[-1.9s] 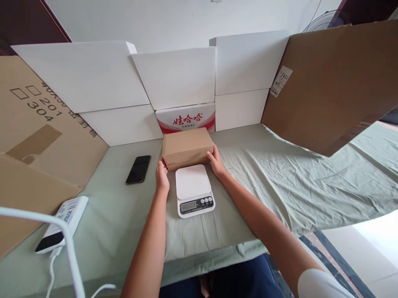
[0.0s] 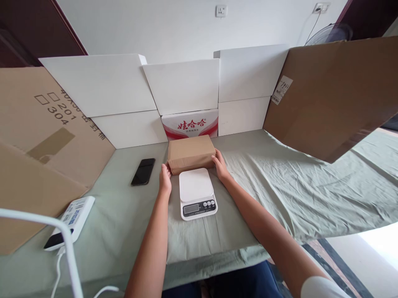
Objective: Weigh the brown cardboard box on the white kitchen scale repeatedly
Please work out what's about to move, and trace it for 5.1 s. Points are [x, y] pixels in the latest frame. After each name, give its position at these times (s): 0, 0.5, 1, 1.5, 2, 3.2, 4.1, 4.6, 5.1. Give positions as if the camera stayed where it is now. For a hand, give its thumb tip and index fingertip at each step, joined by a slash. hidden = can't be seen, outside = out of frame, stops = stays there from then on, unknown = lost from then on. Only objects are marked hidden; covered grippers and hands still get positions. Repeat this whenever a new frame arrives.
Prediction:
small brown cardboard box: [192, 154] [192, 154] [191, 154] [192, 152] [192, 154] [193, 172] stops
left hand: [161, 164]/[169, 160] [160, 165]/[170, 162] [159, 165]/[170, 162] [162, 165]/[170, 161] [161, 182]/[164, 168] [157, 207]/[163, 188] [153, 208]/[160, 187] stops
right hand: [212, 156]/[211, 148] [212, 156]/[211, 148] [212, 156]/[210, 147] [212, 157]/[212, 146] [218, 169]/[219, 152] [222, 183]/[221, 166] [231, 177]/[227, 163] stops

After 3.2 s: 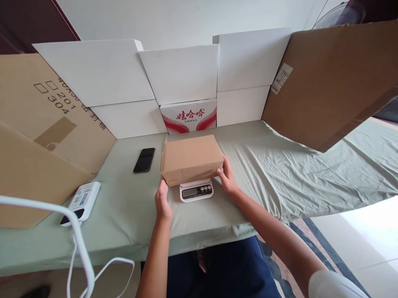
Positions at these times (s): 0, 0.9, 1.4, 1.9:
right hand: [217, 169]/[217, 153] [226, 164]/[224, 151] stops

